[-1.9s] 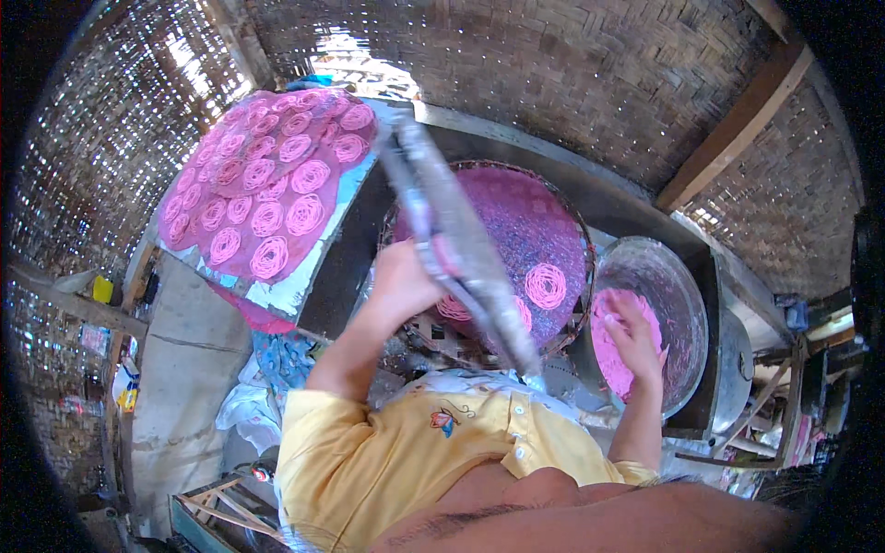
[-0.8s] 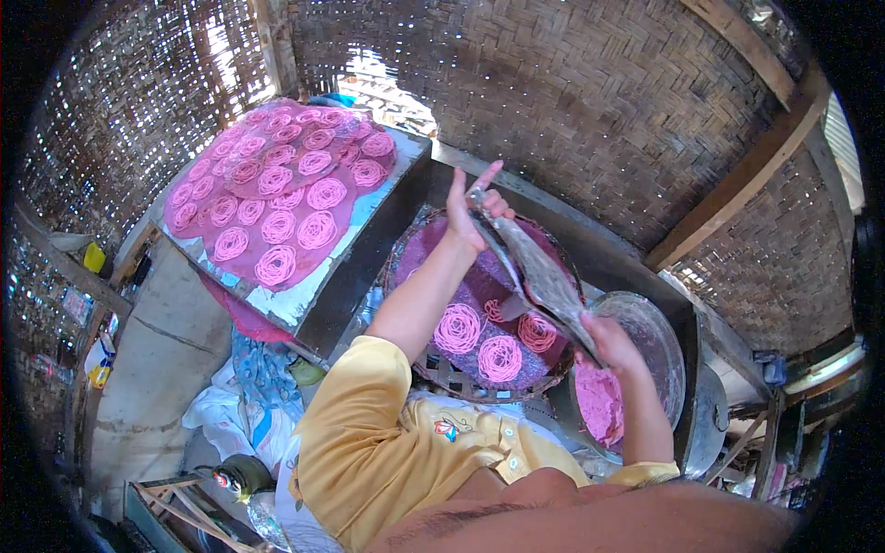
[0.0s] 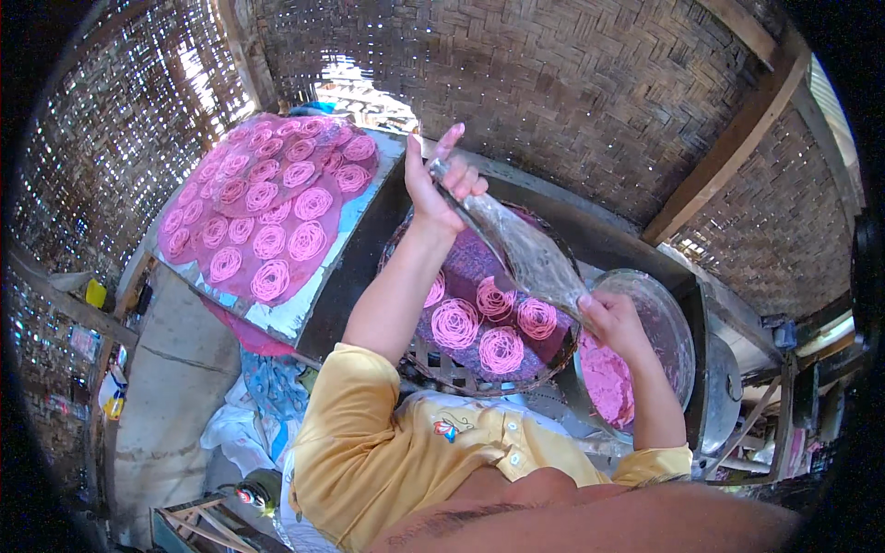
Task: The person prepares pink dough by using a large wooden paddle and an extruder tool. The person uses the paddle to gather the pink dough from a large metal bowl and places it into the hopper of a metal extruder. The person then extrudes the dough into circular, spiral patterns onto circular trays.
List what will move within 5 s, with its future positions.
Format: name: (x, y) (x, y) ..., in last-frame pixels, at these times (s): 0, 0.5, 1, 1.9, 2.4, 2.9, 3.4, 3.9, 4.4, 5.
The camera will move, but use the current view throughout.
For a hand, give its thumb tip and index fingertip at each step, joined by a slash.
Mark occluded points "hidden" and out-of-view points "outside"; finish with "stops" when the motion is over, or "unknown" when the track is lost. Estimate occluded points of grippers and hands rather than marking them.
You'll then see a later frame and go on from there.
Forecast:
metal extruder barrel with two handles: (509, 265) (520, 269) (537, 262) (644, 315) (660, 380) (637, 349) (617, 340) (617, 337) (602, 343) (621, 320)
wooden extruder plunger with two handles: (532, 257) (546, 264) (558, 252) (684, 315) (713, 409) (717, 371) (717, 382) (709, 372) (704, 379) (681, 361)
left hand: (410, 139)/(461, 128) (486, 172)/(532, 187) (517, 256)/(523, 262) (633, 309)/(626, 301) (630, 387)/(629, 384) (635, 368)/(645, 339) (606, 334)/(608, 325) (617, 347)/(625, 330) (591, 329)/(610, 326) (646, 325)/(646, 307)
right hand: (583, 300)/(584, 321) (593, 320)/(593, 335) (595, 308)/(590, 324) (676, 303)/(694, 273) (703, 414)/(725, 384) (746, 389)/(752, 392) (745, 392)/(755, 397) (734, 392)/(741, 398) (728, 389)/(739, 394) (708, 387)/(713, 384)

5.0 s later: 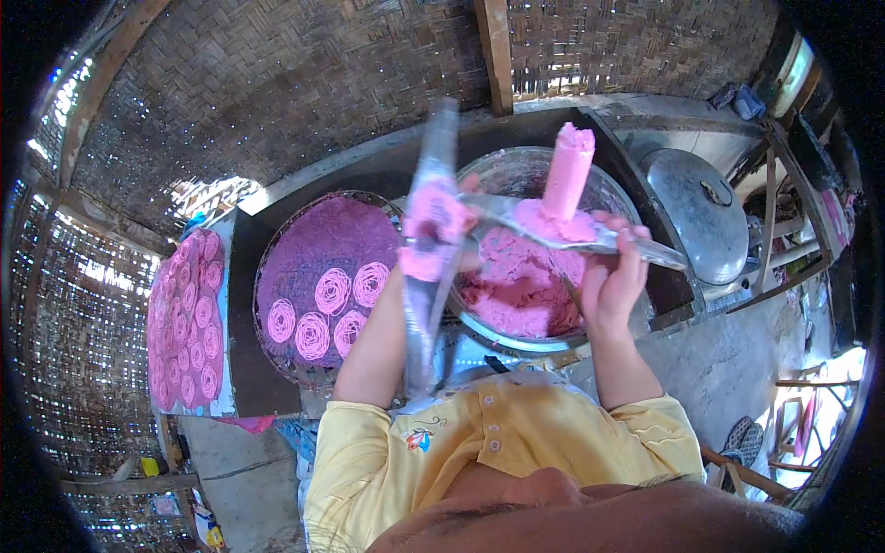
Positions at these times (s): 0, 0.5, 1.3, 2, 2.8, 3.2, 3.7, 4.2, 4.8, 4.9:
metal extruder barrel with two handles: (430, 238) (280, 308) (375, 298) (448, 272) (461, 243) (414, 236) (433, 244) (433, 253) (447, 249) (451, 249)
wooden extruder plunger with two handles: (560, 225) (404, 309) (417, 326) (429, 330) (440, 293) (444, 300) (421, 287) (426, 291) stops
long wooden dough paddle: (573, 297) (593, 285) (584, 276) (533, 202) (545, 231) (545, 179) (540, 215) (525, 245) (541, 229) (541, 234)
left hand: (464, 222)/(463, 198) (348, 309)/(320, 262) (381, 289)/(376, 259) (460, 271)/(444, 248) (451, 250)/(439, 236) (420, 232)/(426, 213) (433, 244)/(421, 222) (434, 249)/(423, 229) (441, 252)/(427, 233) (444, 251)/(429, 233)
right hand: (625, 234)/(633, 225) (601, 280)/(606, 279) (598, 272)/(597, 264) (547, 220)/(521, 195) (532, 242)/(521, 235) (557, 193)/(571, 177) (546, 223)/(558, 198) (504, 251)/(493, 245) stops

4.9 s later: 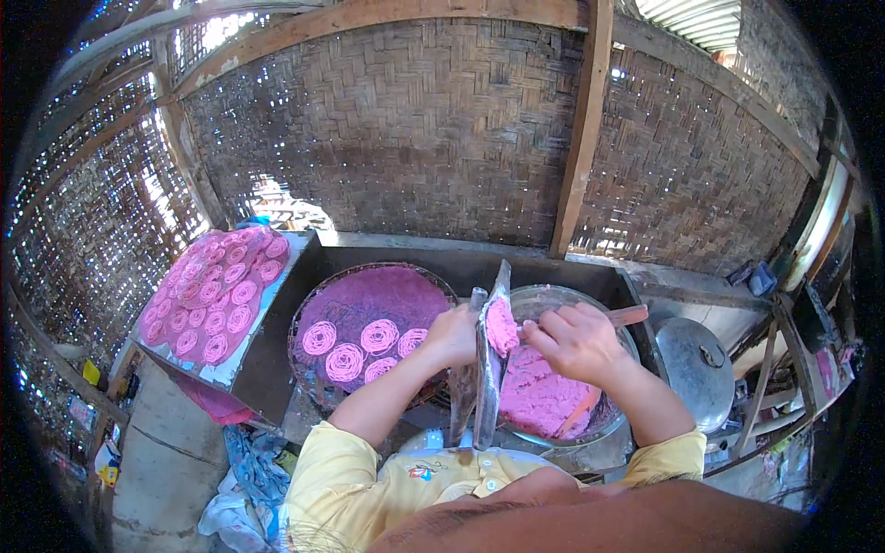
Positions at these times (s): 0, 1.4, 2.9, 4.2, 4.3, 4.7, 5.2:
metal extruder barrel with two handles: (492, 339) (518, 308) (440, 271) (366, 273) (387, 287) (482, 375) (223, 343)
wooden extruder plunger with two handles: (465, 366) (486, 347) (495, 357) (463, 326) (483, 318) (489, 309) (308, 295)
long wooden dough paddle: (578, 325) (575, 301) (550, 312) (533, 378) (538, 379) (536, 383) (546, 391)
left hand: (488, 338)/(479, 322) (516, 301)/(509, 283) (476, 300)/(482, 259) (405, 304)/(405, 279) (425, 307)/(425, 281) (470, 366)/(473, 336) (264, 318)/(244, 300)
right hand: (548, 339)/(539, 331) (577, 316)/(588, 311) (563, 320)/(570, 313) (545, 392)/(548, 386) (542, 391)/(544, 387) (535, 397)/(538, 390) (546, 374)/(556, 360)

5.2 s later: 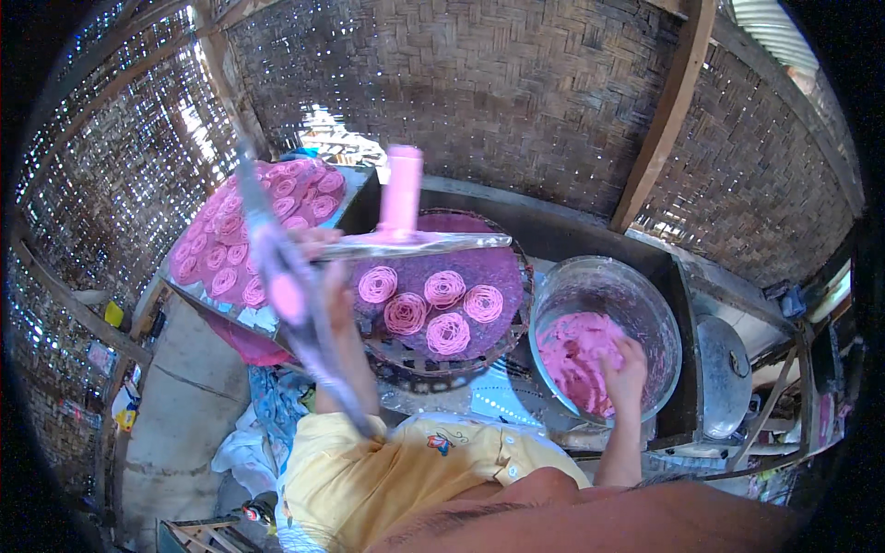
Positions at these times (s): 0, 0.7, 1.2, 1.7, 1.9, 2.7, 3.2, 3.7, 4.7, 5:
metal extruder barrel with two handles: (289, 290) (160, 347) (177, 306) (194, 288) (263, 246) (414, 266) (434, 293) (420, 328) (456, 300) (446, 304)
wooden extruder plunger with two handles: (398, 241) (234, 334) (252, 295) (281, 287) (360, 302) (477, 252) (457, 274) (502, 284) (491, 283) (480, 295)
left hand: (342, 263)/(318, 241) (173, 347)/(162, 331) (186, 306)/(176, 288) (207, 291)/(195, 275) (282, 276)/(270, 252) (420, 286)/(420, 248) (446, 321)/(443, 268) (329, 244)/(412, 114) (387, 185)/(407, 202) (373, 193)/(393, 214)
right hand: (607, 351)/(617, 338) (509, 358)/(500, 361) (516, 349)/(513, 348) (489, 389)/(482, 395) (489, 325)/(411, 342) (448, 335)/(496, 245) (439, 365)/(474, 271) (540, 357)/(494, 348) (544, 360)/(530, 345) (543, 387)/(531, 360)

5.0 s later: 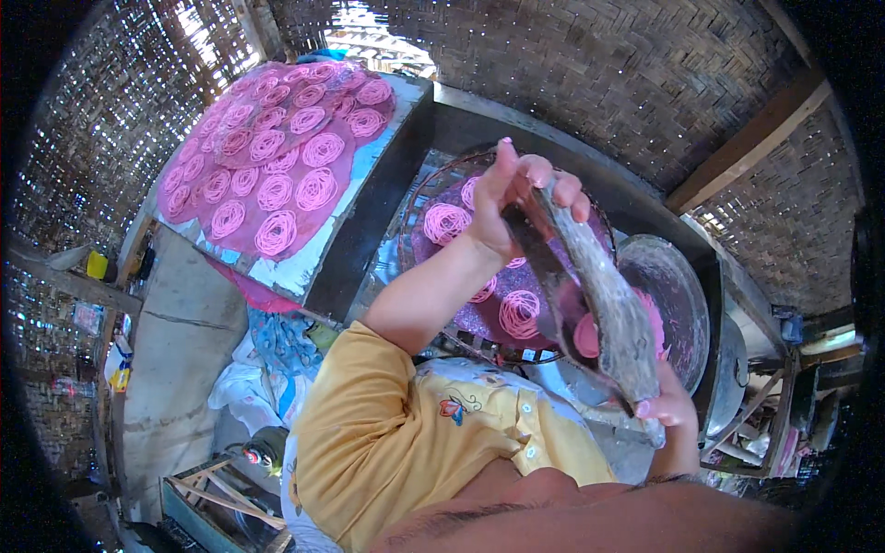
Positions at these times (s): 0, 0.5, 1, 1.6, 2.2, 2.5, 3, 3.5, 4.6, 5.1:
metal extruder barrel with two handles: (567, 311) (568, 310) (574, 305) (596, 283) (586, 251) (576, 259) (598, 248) (592, 258) (612, 263) (596, 286)
wooden extruder plunger with two handles: (613, 311) (609, 321) (605, 315) (634, 292) (623, 240) (612, 245) (631, 243) (627, 258) (647, 258) (625, 277)
left hand: (484, 137)/(528, 184) (476, 146)/(515, 196) (558, 264)/(561, 279) (516, 289)/(524, 248) (517, 94)/(575, 102) (493, 114)/(548, 111) (487, 91)/(554, 85) (505, 108)/(573, 111) (544, 147)/(576, 151) (538, 133)/(588, 139)
right hand: (640, 410)/(616, 364) (629, 421)/(615, 363) (629, 405)/(618, 351) (647, 377)/(624, 335) (645, 284)/(615, 296) (637, 300)/(618, 297) (655, 303)/(642, 286) (653, 320)/(638, 308) (674, 317)/(643, 316) (644, 325)/(625, 329)

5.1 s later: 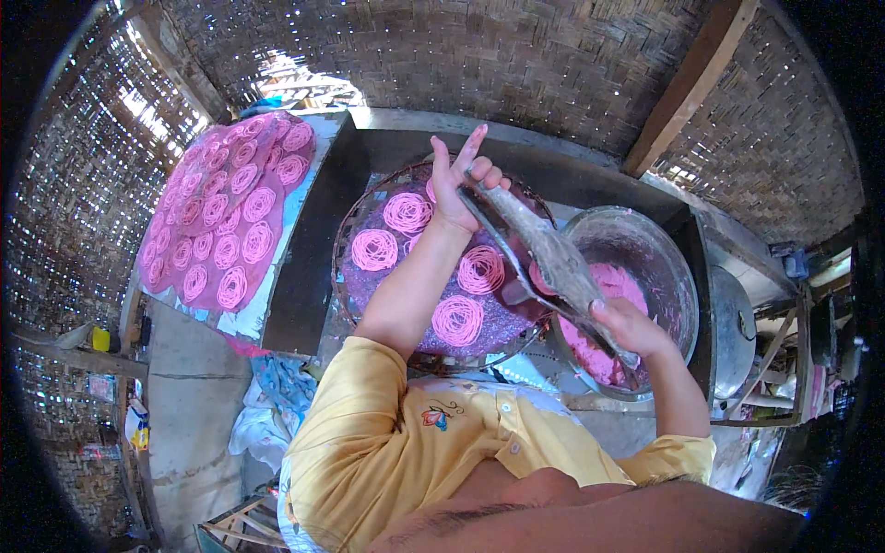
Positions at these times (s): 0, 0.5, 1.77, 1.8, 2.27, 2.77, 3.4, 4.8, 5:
metal extruder barrel with two handles: (530, 279) (537, 289) (558, 282) (560, 278) (479, 239) (288, 320) (477, 253) (533, 218) (522, 211)
wooden extruder plunger with two handles: (560, 263) (569, 276) (591, 274) (594, 272) (516, 224) (256, 319) (507, 238) (558, 206) (545, 197)
left hand: (432, 139)/(487, 129) (410, 132)/(474, 115) (540, 272)/(545, 274) (538, 276)/(539, 270) (516, 255)/(505, 202) (281, 287)/(292, 261) (483, 273)/(471, 236) (417, 93)/(473, 77) (393, 84)/(451, 65)
right hand: (596, 309)/(585, 315) (617, 330)/(606, 325) (623, 327)/(617, 325) (624, 325)/(618, 324) (557, 288)/(545, 280) (558, 263)/(552, 265) (553, 319)/(518, 336) (617, 265)/(615, 261) (600, 260)/(599, 255)

